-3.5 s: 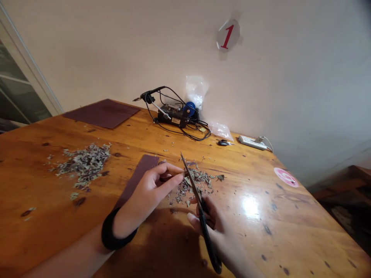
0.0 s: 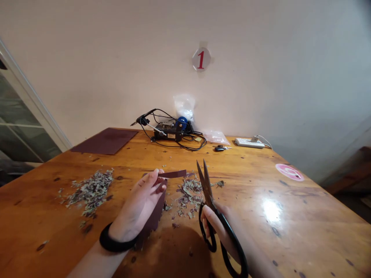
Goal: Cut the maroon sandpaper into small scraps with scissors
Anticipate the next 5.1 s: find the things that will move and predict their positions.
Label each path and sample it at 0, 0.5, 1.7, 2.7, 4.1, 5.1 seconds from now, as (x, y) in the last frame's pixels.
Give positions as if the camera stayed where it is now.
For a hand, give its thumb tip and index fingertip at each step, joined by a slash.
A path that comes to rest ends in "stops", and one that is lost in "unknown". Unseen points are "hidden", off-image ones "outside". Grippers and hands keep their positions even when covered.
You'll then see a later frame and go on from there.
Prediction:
narrow maroon sandpaper strip: (172, 175) (176, 180) (178, 184) (180, 183) stops
left hand: (163, 172)/(161, 174) (164, 177)/(164, 180) (166, 179)/(168, 186) (169, 182)/(169, 188) (168, 180)/(170, 185) (172, 182)/(171, 187)
right hand: (199, 202)/(206, 228) (191, 218)/(196, 228) (192, 217)/(199, 231) (195, 218)/(193, 208) (193, 217)/(197, 227) (196, 213)/(198, 226)

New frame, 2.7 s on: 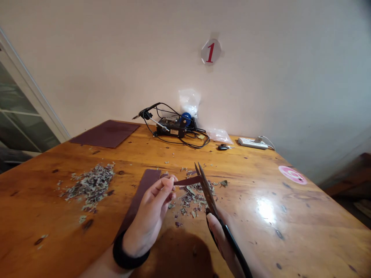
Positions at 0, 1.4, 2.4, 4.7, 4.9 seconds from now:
right hand: (199, 218)/(197, 208) (199, 218)/(202, 227) (203, 213)/(203, 226) (206, 214)/(197, 220) (203, 213)/(194, 219)

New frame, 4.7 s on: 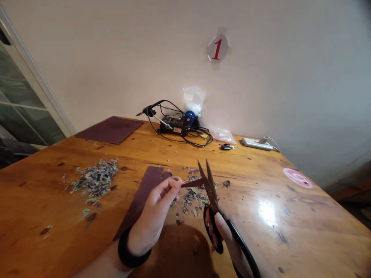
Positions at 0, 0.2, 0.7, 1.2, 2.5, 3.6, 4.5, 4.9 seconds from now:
narrow maroon sandpaper strip: (193, 184) (193, 183) (190, 181) (185, 175) (193, 183) (188, 177) (193, 182) (190, 179)
left hand: (185, 181)/(181, 187) (186, 181)/(180, 190) (180, 177)/(177, 180) (177, 174)/(172, 181) (185, 180)/(178, 194) (180, 175)/(173, 187) (182, 179)/(178, 194) (181, 178)/(175, 190)
right hand: (208, 214)/(198, 218) (205, 212)/(195, 218) (205, 216)/(196, 219) (203, 218)/(204, 222) (208, 213)/(210, 231) (204, 220)/(203, 227) (205, 209)/(203, 231) (205, 211)/(209, 229)

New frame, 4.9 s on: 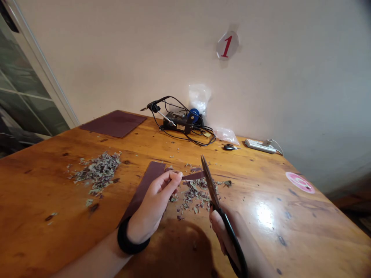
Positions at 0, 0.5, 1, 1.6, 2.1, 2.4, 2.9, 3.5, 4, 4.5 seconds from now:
right hand: (207, 208)/(209, 226) (203, 225)/(199, 219) (205, 219)/(200, 223) (209, 209)/(214, 238) (207, 225)/(202, 222) (210, 223)/(199, 220) (213, 215)/(202, 224) (206, 209)/(208, 237) (206, 224)/(200, 222) (202, 221)/(196, 208)

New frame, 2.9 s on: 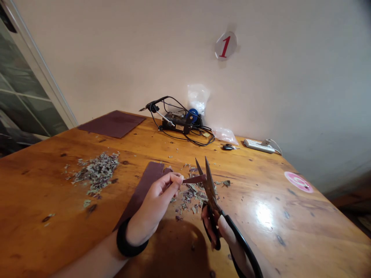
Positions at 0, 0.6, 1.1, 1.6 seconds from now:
right hand: (210, 215)/(200, 224) (204, 209)/(207, 237) (204, 224)/(199, 222) (201, 221)/(195, 209)

